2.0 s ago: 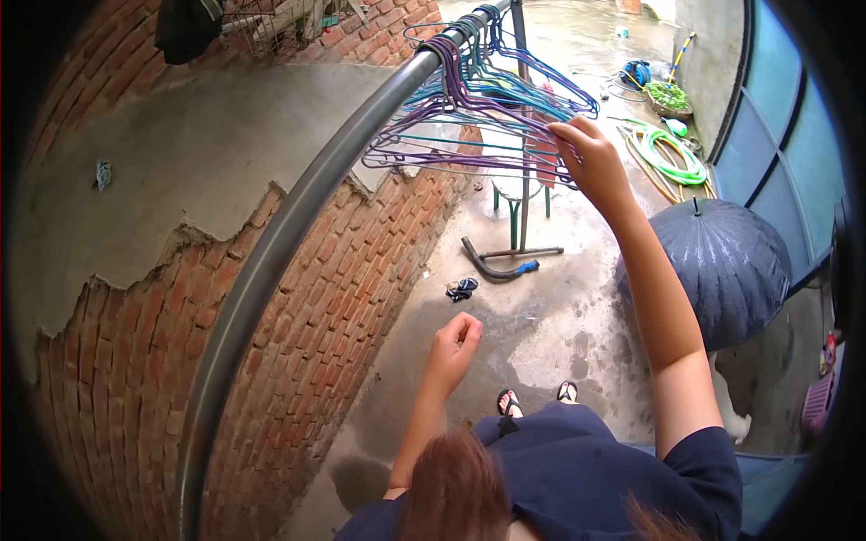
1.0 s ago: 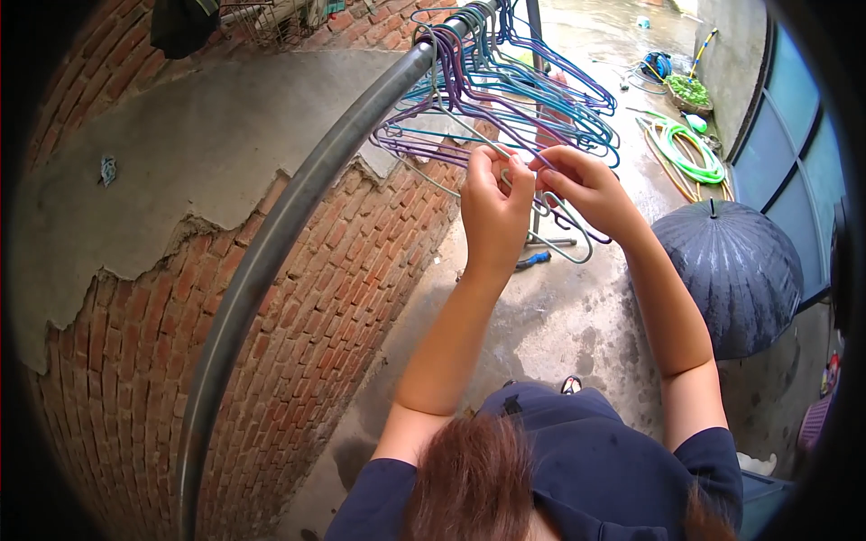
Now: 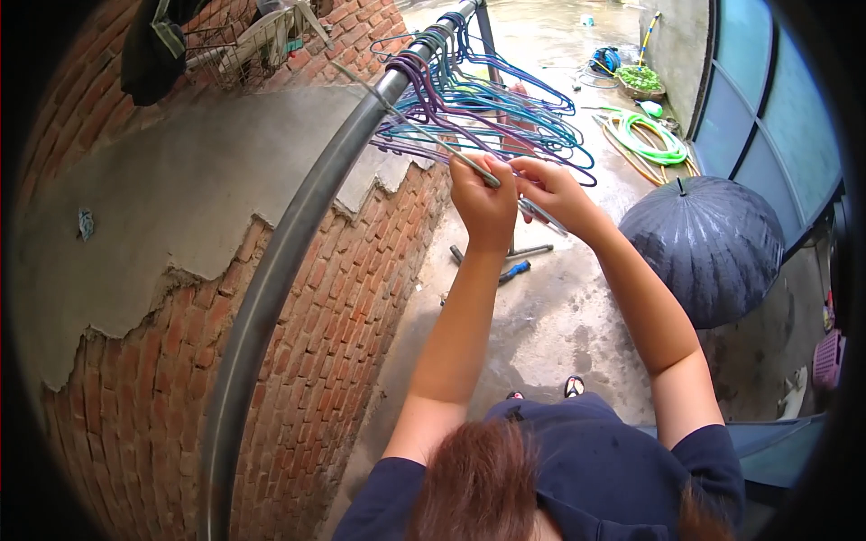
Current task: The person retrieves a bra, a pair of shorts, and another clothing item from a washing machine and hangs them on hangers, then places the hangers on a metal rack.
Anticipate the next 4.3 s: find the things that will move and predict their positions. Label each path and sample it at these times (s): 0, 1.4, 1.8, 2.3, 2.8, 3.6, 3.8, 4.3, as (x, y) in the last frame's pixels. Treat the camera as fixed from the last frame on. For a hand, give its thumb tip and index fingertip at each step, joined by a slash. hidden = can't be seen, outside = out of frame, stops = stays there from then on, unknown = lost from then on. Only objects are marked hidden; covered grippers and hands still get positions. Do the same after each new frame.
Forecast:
pale blue wire hanger: (453, 153) (624, 321) (739, 336) (798, 348) (825, 300) hidden hidden hidden
left hand: (494, 153)/(483, 162) (612, 350)/(607, 342) (729, 356)/(720, 342) (792, 359)/(786, 361) (824, 321)/(821, 319) (829, 275)/(827, 279) (833, 268)/(832, 272) unknown
right hand: (513, 179)/(504, 171) (647, 378)/(644, 375) (699, 410)/(696, 405) (769, 372)/(770, 366) (811, 325)/(809, 324) unknown

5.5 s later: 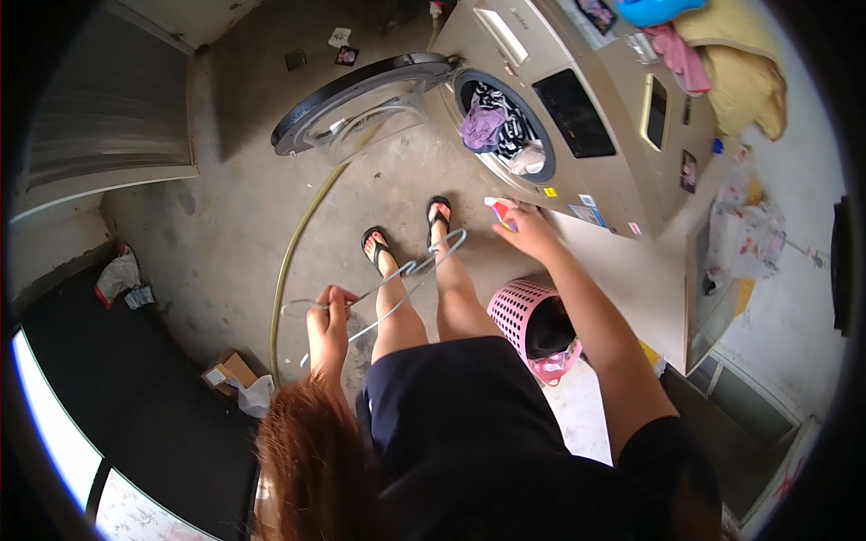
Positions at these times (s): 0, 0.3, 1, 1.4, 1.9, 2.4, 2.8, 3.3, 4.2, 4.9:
pale blue wire hanger: (390, 293) (403, 253) (434, 255) (424, 255) (368, 291) (377, 298) (513, 134) (554, 73) (327, 257) (413, 256)
beige bra: (526, 160) (531, 155) (535, 154) (522, 159) (487, 206) (535, 286) (476, 390) (538, 349) (529, 345) (522, 311)
left hand: (335, 289)/(351, 302) (354, 268)/(370, 282) (394, 264)/(408, 277) (381, 272)/(395, 287) (337, 300)/(355, 317) (338, 264)/(379, 274) (437, 252)/(463, 251) (544, 204)/(534, 166) (430, 253)/(417, 182) (482, 254)/(475, 218)
right hand: (496, 229)/(507, 220) (521, 166)/(524, 158) (524, 169)/(530, 169) (514, 191)/(519, 190) (482, 201)/(498, 201) (588, 249)/(529, 225) (505, 454)/(475, 441) (571, 339)/(552, 255) (609, 319)/(552, 203) (520, 207)/(513, 213)

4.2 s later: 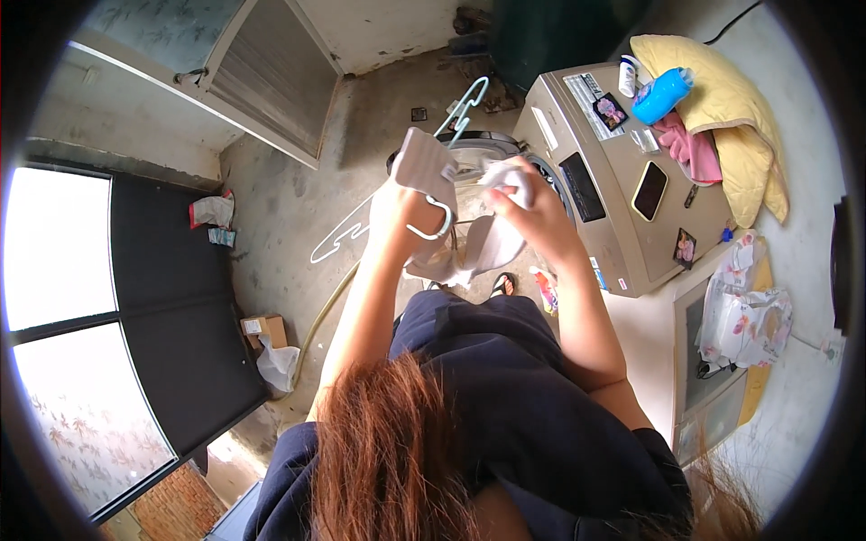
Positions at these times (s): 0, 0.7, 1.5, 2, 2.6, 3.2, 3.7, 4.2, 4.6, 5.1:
pale blue wire hanger: (403, 183) (437, 200) (423, 170) (448, 183) (444, 183) (458, 177) (470, 179) (457, 175) (448, 174) (442, 164)
beige bra: (471, 237) (482, 244) (484, 228) (499, 246) (502, 249) (505, 249) (508, 255) (506, 254) (504, 252) (497, 248)
left hand: (445, 200)/(446, 166) (470, 213)/(468, 191) (445, 181)/(433, 175) (465, 194)/(454, 187) (484, 215)/(478, 206) (492, 222)/(487, 212) (501, 222)/(498, 215) (496, 220)/(500, 210) (492, 214)/(494, 207) (484, 207)/(478, 202)
right hand: (487, 196)/(487, 172) (491, 194)/(495, 205) (552, 193)/(528, 161) (558, 209)/(537, 202) (529, 217)/(530, 181) (531, 212)/(535, 187) (525, 215)/(530, 195) (524, 214)/(530, 191) (522, 213)/(523, 190) (511, 240)/(514, 190)

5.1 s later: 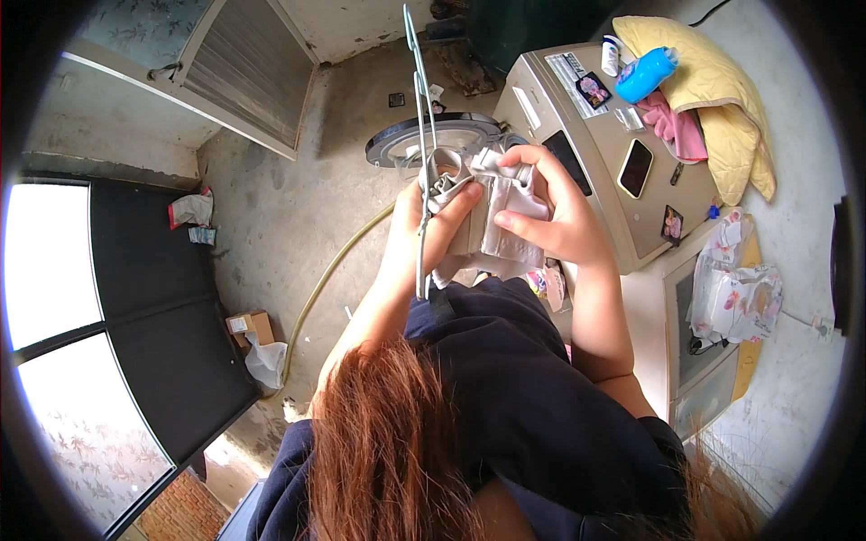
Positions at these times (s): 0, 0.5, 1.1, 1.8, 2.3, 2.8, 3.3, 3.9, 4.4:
pale blue wire hanger: (426, 142) (439, 135) (440, 137) (466, 152) (443, 146) (433, 141) (421, 149) stops
left hand: (473, 184)/(465, 180) (473, 182)/(465, 178) (468, 186)/(459, 175) (470, 185)/(460, 171) (462, 179)/(456, 170) (462, 181)/(447, 170) (452, 176)/(440, 167) (452, 177)/(438, 166) (453, 179)/(443, 175)
right hand: (502, 217)/(504, 166) (501, 217)/(491, 168) (495, 223)/(483, 169) (499, 224)/(478, 174) (489, 223)/(480, 171) (485, 222)/(474, 170) stops

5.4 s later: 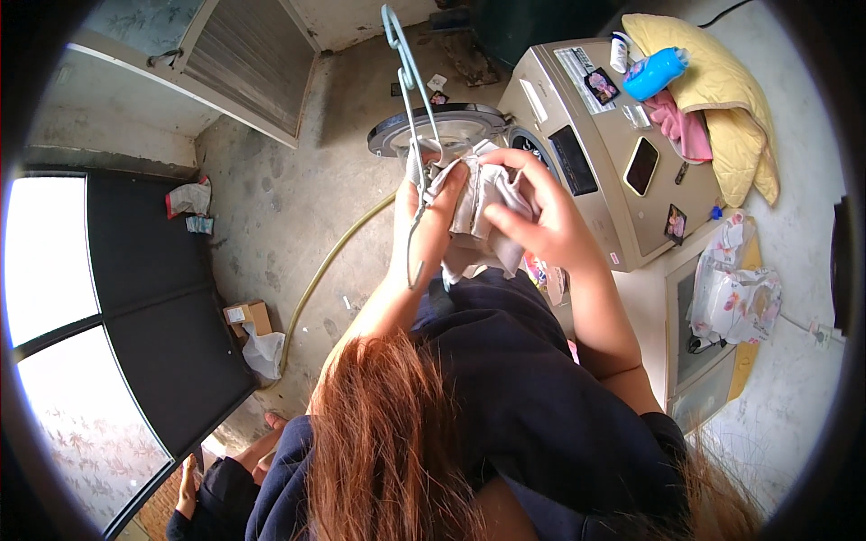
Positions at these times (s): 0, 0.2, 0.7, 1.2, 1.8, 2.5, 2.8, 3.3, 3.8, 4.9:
pale blue wire hanger: (424, 138) (426, 138) (409, 154) (461, 208) (437, 192) (424, 219) (422, 214) (408, 205) (415, 163) (394, 221)
beige bra: (476, 220) (475, 214) (453, 213) (450, 209) (424, 230) (436, 236) (432, 237) (418, 234) (385, 213) (400, 239)
left hand: (457, 164)/(446, 156) (448, 178)/(433, 166) (407, 223)/(398, 209) (416, 238)/(423, 260) (406, 219)/(415, 241) (396, 215)/(400, 204) (407, 232)/(392, 227) (343, 222)/(348, 179) (275, 235)/(276, 212) (291, 234)/(293, 232)
right hand: (492, 205)/(488, 160) (538, 163)/(530, 141) (573, 138)/(554, 125) (546, 104)/(533, 77) (515, 164)/(500, 136) (477, 214)/(468, 204) (479, 210)/(473, 200) (483, 204)/(480, 189) (508, 185)/(503, 171) (497, 220)/(487, 208)

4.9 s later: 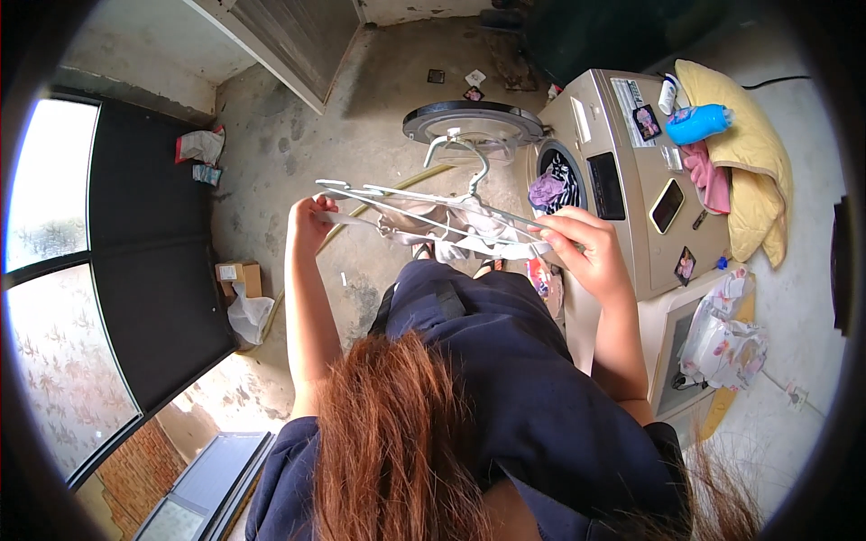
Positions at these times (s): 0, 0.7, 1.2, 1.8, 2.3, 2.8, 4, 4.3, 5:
pale blue wire hanger: (447, 212) (446, 217) (449, 210) (425, 214) (399, 175) (283, 250) (209, 493) (209, 500) (178, 495)
beige bra: (440, 230) (433, 229) (421, 205) (405, 226) (380, 225) (317, 252) (244, 483) (241, 491) (190, 497)
left hand: (316, 202)/(318, 200) (308, 171)/(316, 154) (270, 167)/(278, 142) (316, 174)/(315, 159) (273, 216)/(237, 180) (381, 283)/(355, 262) (296, 470)/(293, 471) (270, 473)/(264, 468) (226, 499)/(225, 494)
right hand: (550, 233)/(542, 219) (546, 237)/(540, 225) (547, 234)/(540, 223) (524, 228)/(518, 217) (503, 173)/(498, 166) (392, 224)/(380, 224) (210, 485)/(215, 483) (203, 490)/(209, 489) (176, 490)/(181, 491)

